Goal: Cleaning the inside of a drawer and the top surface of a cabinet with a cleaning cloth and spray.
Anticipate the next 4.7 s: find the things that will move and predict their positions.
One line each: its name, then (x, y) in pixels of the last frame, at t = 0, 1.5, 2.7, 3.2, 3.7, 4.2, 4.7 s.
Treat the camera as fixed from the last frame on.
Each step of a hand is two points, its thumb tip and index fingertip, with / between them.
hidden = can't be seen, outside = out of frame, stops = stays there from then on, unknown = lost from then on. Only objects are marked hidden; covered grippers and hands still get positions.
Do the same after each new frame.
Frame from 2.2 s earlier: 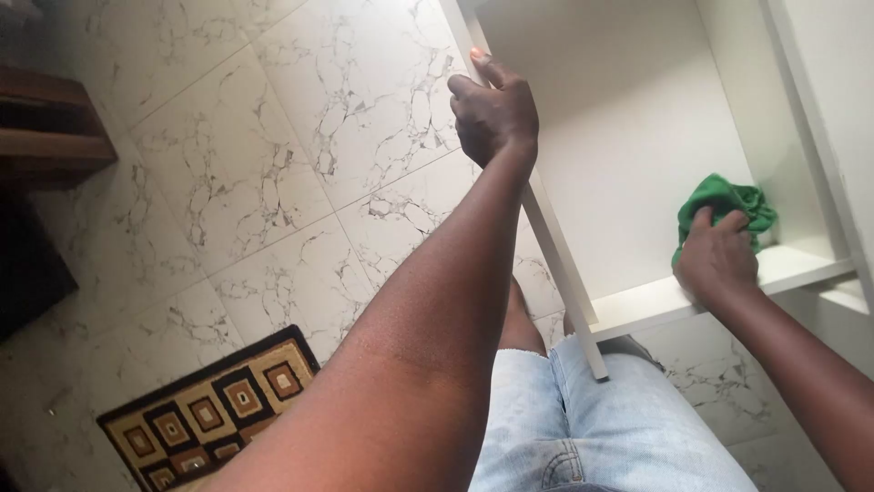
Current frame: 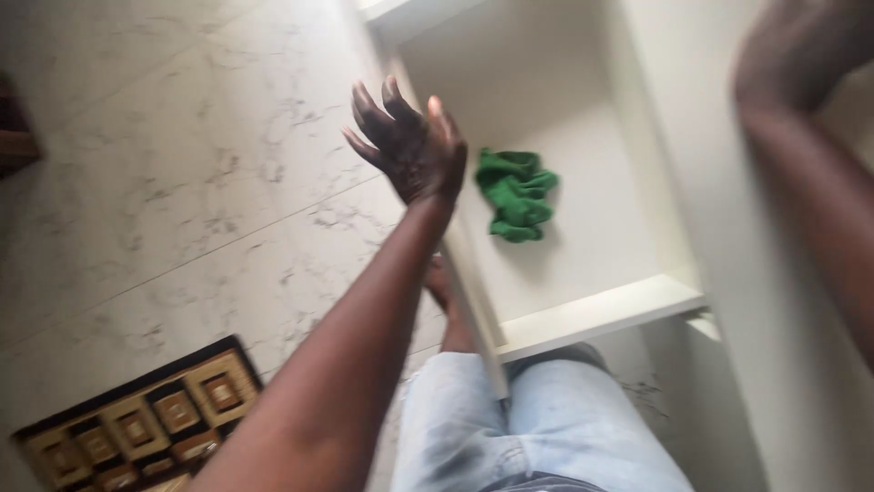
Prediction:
green cleaning cloth: (516, 193) (478, 126) (639, 225) (529, 289) (469, 192) (447, 69) (494, 150)
left hand: (434, 102)/(386, 76) (501, 148)/(458, 110) (676, 251)/(669, 241) (545, 320)/(530, 301) (487, 232)/(470, 191) (446, 80)/(395, 38) (514, 183)/(484, 135)
right hand: (755, 4)/outside outside outside outside outside outside outside

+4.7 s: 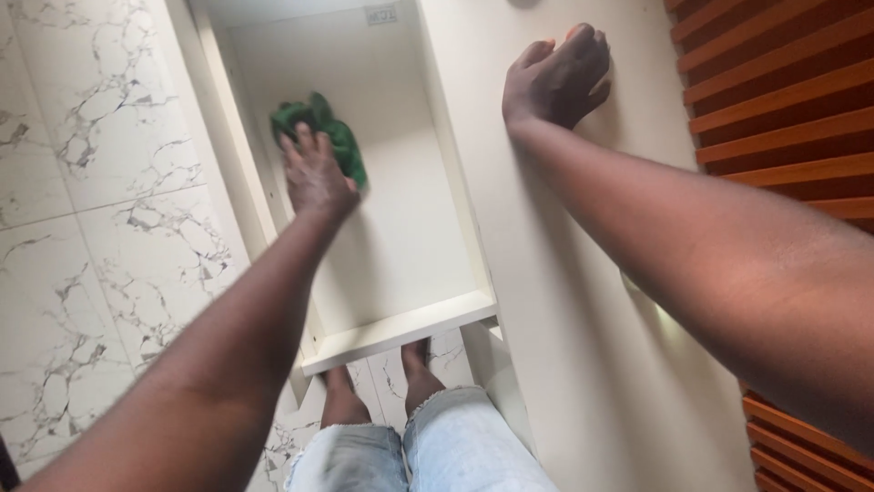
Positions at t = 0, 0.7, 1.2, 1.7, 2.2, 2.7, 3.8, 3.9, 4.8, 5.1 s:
green cleaning cloth: (320, 139) (364, 242) (340, 157) outside outside (233, 48) (353, 344) (338, 298) (312, 6) outside
left hand: (344, 182)/(316, 128) (377, 271)/(360, 232) (348, 166)/(316, 166) outside outside (233, 83)/(227, 75) (353, 324)/(343, 326) (332, 275)/(329, 278) outside outside
right hand: (549, 41)/(567, 38) (460, 196)/(485, 126) (463, 195)/(487, 120) (468, 189)/(489, 116) (472, 188)/(491, 115) (469, 195)/(491, 122) (474, 201)/(500, 132) (473, 198)/(500, 129) (476, 183)/(497, 110) (475, 181)/(496, 108)

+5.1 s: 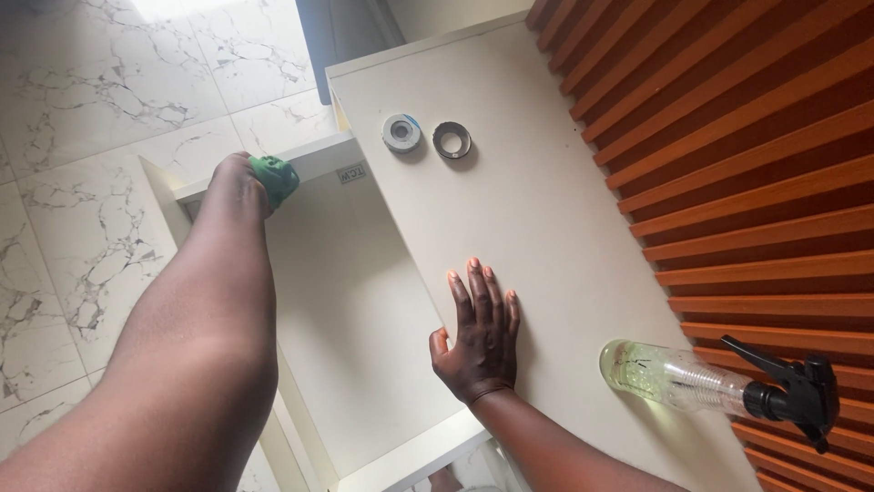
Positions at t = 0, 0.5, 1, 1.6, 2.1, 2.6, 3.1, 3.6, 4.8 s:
green cleaning cloth: (272, 180) (262, 174) (229, 213) (366, 175) (291, 160) (206, 176) (285, 403) (267, 329) (266, 362)
left hand: (234, 134)/(246, 161) (244, 150)/(225, 189) (248, 170)/(201, 213) (342, 158)/(335, 138) (320, 173)/(319, 133) (198, 222)/(196, 179) (325, 443)/(307, 419) (267, 352)/(252, 334) (231, 354)/(208, 371)
right hand: (449, 329)/(454, 270) (453, 332)/(457, 272) (449, 335)/(456, 276) (452, 331)/(457, 273) (452, 335)/(457, 276) (449, 336)/(458, 281) (451, 335)/(459, 282) (458, 335)/(468, 290) (456, 331)/(473, 284)

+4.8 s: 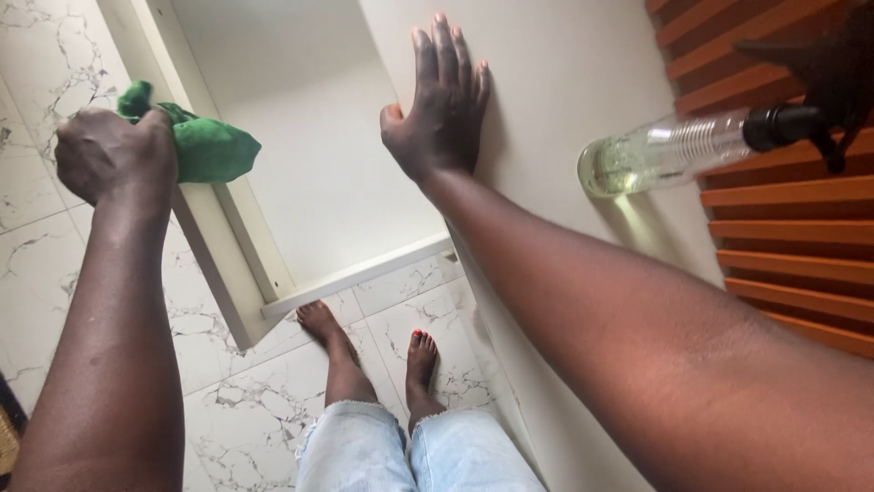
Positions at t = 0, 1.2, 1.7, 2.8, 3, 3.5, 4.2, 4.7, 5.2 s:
green cleaning cloth: (198, 142) (239, 226) (192, 121) (162, 39) (162, 73) (198, 112) (188, 79) (294, 274) (315, 275)
left hand: (151, 119)/(125, 133) (215, 207)/(163, 190) (136, 80)/(140, 84) outside (114, 38)/(84, 17) (156, 70)/(101, 29) (127, 14)/(103, 21) (288, 292)/(280, 289) (389, 248)/(379, 266)
right hand: (406, 106)/(424, 29) (403, 103)/(415, 19) (399, 101)/(412, 17) (408, 96)/(425, 12) (410, 97)/(426, 12) (410, 97)/(428, 13) (406, 101)/(421, 23) (414, 106)/(425, 44) (410, 108)/(435, 77)

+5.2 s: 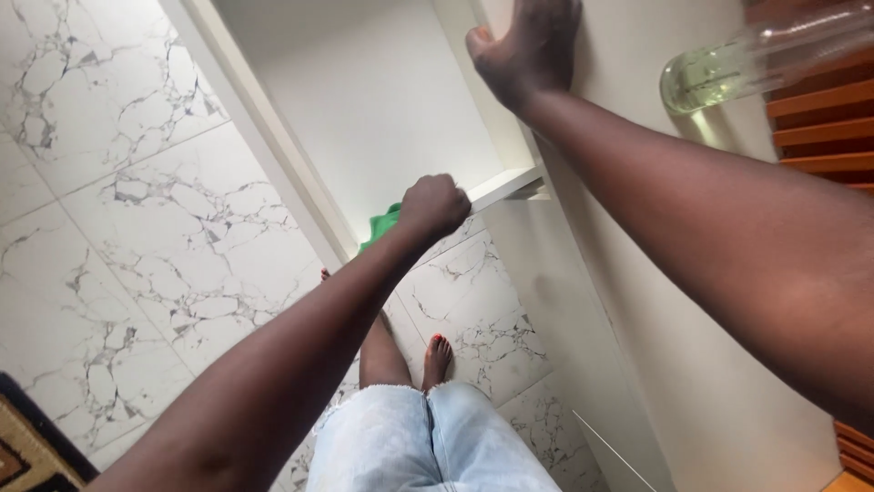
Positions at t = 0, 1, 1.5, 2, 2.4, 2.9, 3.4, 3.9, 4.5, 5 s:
green cleaning cloth: (385, 225) (493, 186) (427, 199) (393, 199) outside (195, 37) outside outside outside outside
left hand: (459, 191)/(449, 210) (521, 159)/(519, 163) (469, 186)/(447, 187) (382, 165)/(383, 183) outside outside outside outside unknown
right hand: (486, 33)/outside (495, 20)/outside (497, 20)/outside (506, 33)/outside outside (301, 15)/(257, 12) unknown

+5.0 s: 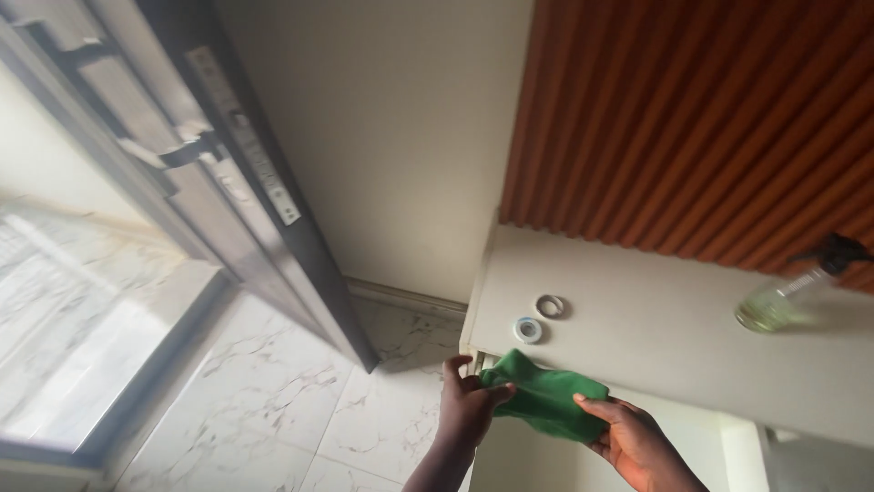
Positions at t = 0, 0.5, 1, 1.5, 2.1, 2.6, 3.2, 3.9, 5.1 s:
green cleaning cloth: (546, 396) (547, 448) (588, 428) (607, 389) (585, 378) (588, 381) (601, 385) (618, 390) (507, 370)
left hand: (511, 383)/(477, 361) (525, 403)/(515, 392) (482, 275)/(464, 287) (499, 274)/(482, 289) (503, 276)/(484, 293) stops
right hand: (587, 394)/(576, 397) (568, 471)/(578, 452) (634, 414)/(608, 403) (651, 386)/(634, 363) (643, 371)/(634, 352) (647, 361)/(628, 348) (617, 390)/(603, 383) (645, 393)/(641, 377) (525, 352)/(514, 357)

